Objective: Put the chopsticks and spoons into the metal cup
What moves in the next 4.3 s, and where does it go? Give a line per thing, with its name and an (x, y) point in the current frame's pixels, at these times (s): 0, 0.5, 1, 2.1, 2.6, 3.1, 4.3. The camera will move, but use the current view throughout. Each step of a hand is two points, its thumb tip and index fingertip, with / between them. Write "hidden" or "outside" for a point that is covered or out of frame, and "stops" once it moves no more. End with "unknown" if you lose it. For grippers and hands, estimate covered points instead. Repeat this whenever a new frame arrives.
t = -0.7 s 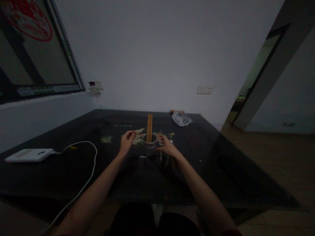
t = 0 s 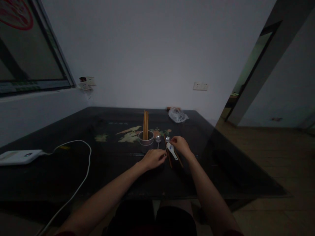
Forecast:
white ceramic spoon: (172, 150) (171, 150) (172, 149) (178, 145) (181, 146) stops
left hand: (165, 158)/(167, 158) (165, 157)/(162, 158) (164, 157)/(161, 156) (164, 157)/(161, 158) (164, 157)/(161, 158) (164, 156)/(161, 158) (165, 159)/(163, 161)
right hand: (170, 142)/(170, 143) (170, 148)/(172, 147) (170, 149)/(173, 148) (177, 150)/(180, 147) (180, 151)/(183, 146) (179, 150)/(183, 146) (166, 145)/(167, 152)

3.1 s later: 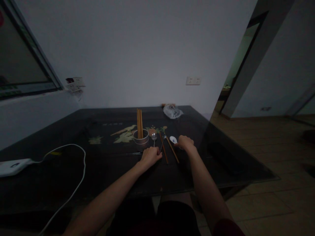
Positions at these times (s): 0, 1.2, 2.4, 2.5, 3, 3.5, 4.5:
pair of wooden chopsticks: (169, 151) (166, 148) (165, 145) (165, 145) (166, 144) (165, 141) (161, 130)
left hand: (161, 153)/(158, 155) (162, 156)/(160, 158) (161, 159)/(158, 160) (161, 159)/(158, 160) (161, 157)/(158, 157) (161, 156)/(159, 157) (162, 148)/(161, 148)
right hand: (175, 146)/(179, 142) (162, 142)/(163, 149) (164, 143)/(164, 142) (165, 143)/(164, 142) (170, 143)/(168, 141) (169, 143)/(168, 142) (163, 135)/(164, 132)

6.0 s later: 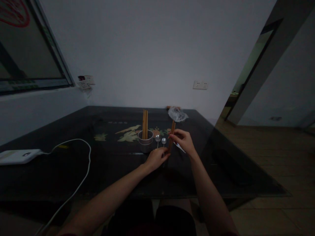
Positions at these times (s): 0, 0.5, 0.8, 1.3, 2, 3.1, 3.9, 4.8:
pair of wooden chopsticks: (171, 138) (171, 137) (170, 137) (171, 137) (171, 138) (150, 122) (149, 125) (148, 125)
left hand: (169, 155)/(169, 155) (169, 154)/(168, 155) (169, 155)/(169, 154) (145, 136)/(145, 129) (148, 148)/(144, 134) stops
right hand: (170, 136)/(169, 136) (169, 137)/(169, 137) (169, 137)/(169, 137) (169, 136)/(169, 136) (170, 135)/(170, 135) (147, 119)/(149, 121) (147, 123)/(149, 124) (151, 123)/(152, 123)

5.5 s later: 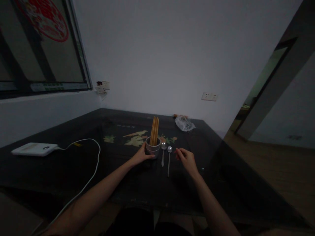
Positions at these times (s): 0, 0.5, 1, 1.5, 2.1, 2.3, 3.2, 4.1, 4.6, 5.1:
long slim metal spoon: (169, 159) (169, 159) (169, 159) (169, 159) (170, 161) (170, 160) (172, 160) (180, 142) (139, 124) (144, 129)
left hand: (155, 156)/(151, 140) (152, 154)/(149, 137) (148, 146)/(143, 131) (167, 156)/(170, 153) (171, 154)/(171, 153) (171, 153)/(171, 153) (173, 155)/(172, 155) (183, 140)/(181, 141) (140, 120)/(139, 122) (145, 126)/(144, 128)
right hand: (176, 149)/(174, 154) (178, 148)/(176, 154) (178, 149)/(176, 154) (177, 150)/(176, 154) (175, 159)/(175, 161) (176, 161)/(176, 163) (174, 163)/(174, 164) (176, 164)/(175, 164) (171, 155)/(171, 156) (150, 152)/(161, 136)

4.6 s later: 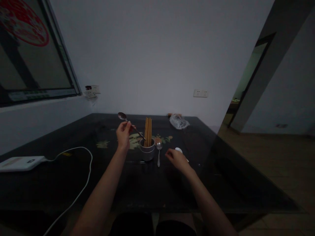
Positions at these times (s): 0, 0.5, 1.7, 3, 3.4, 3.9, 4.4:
long slim metal spoon: (131, 125) (137, 130) (143, 135) (144, 138) (144, 138) (143, 137) (140, 138)
left hand: (131, 121)/(130, 123) (138, 127)/(137, 129) (144, 131)/(144, 133) (144, 132)/(143, 135) (144, 132)/(143, 137) (144, 132)/(142, 138) (140, 135)/(141, 137)
right hand: (167, 154)/(166, 155) (145, 153)/(155, 136) (144, 153)/(151, 139) stops

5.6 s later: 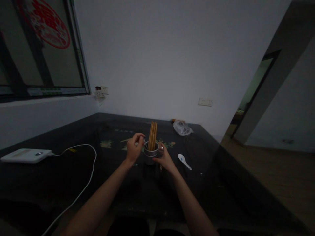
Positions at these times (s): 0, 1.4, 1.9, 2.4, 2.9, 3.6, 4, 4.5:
wide metal spoon: (161, 156) (163, 158) (164, 159) (165, 156) (162, 151) (151, 132) (145, 137) (147, 142)
left hand: (142, 137)/(144, 137) (145, 148)/(145, 143) (152, 158)/(148, 144) (152, 161)/(150, 146) stops
right hand: (154, 159)/(161, 142) (160, 155)/(164, 157) (162, 157)/(164, 156) (167, 157)/(167, 157) unknown

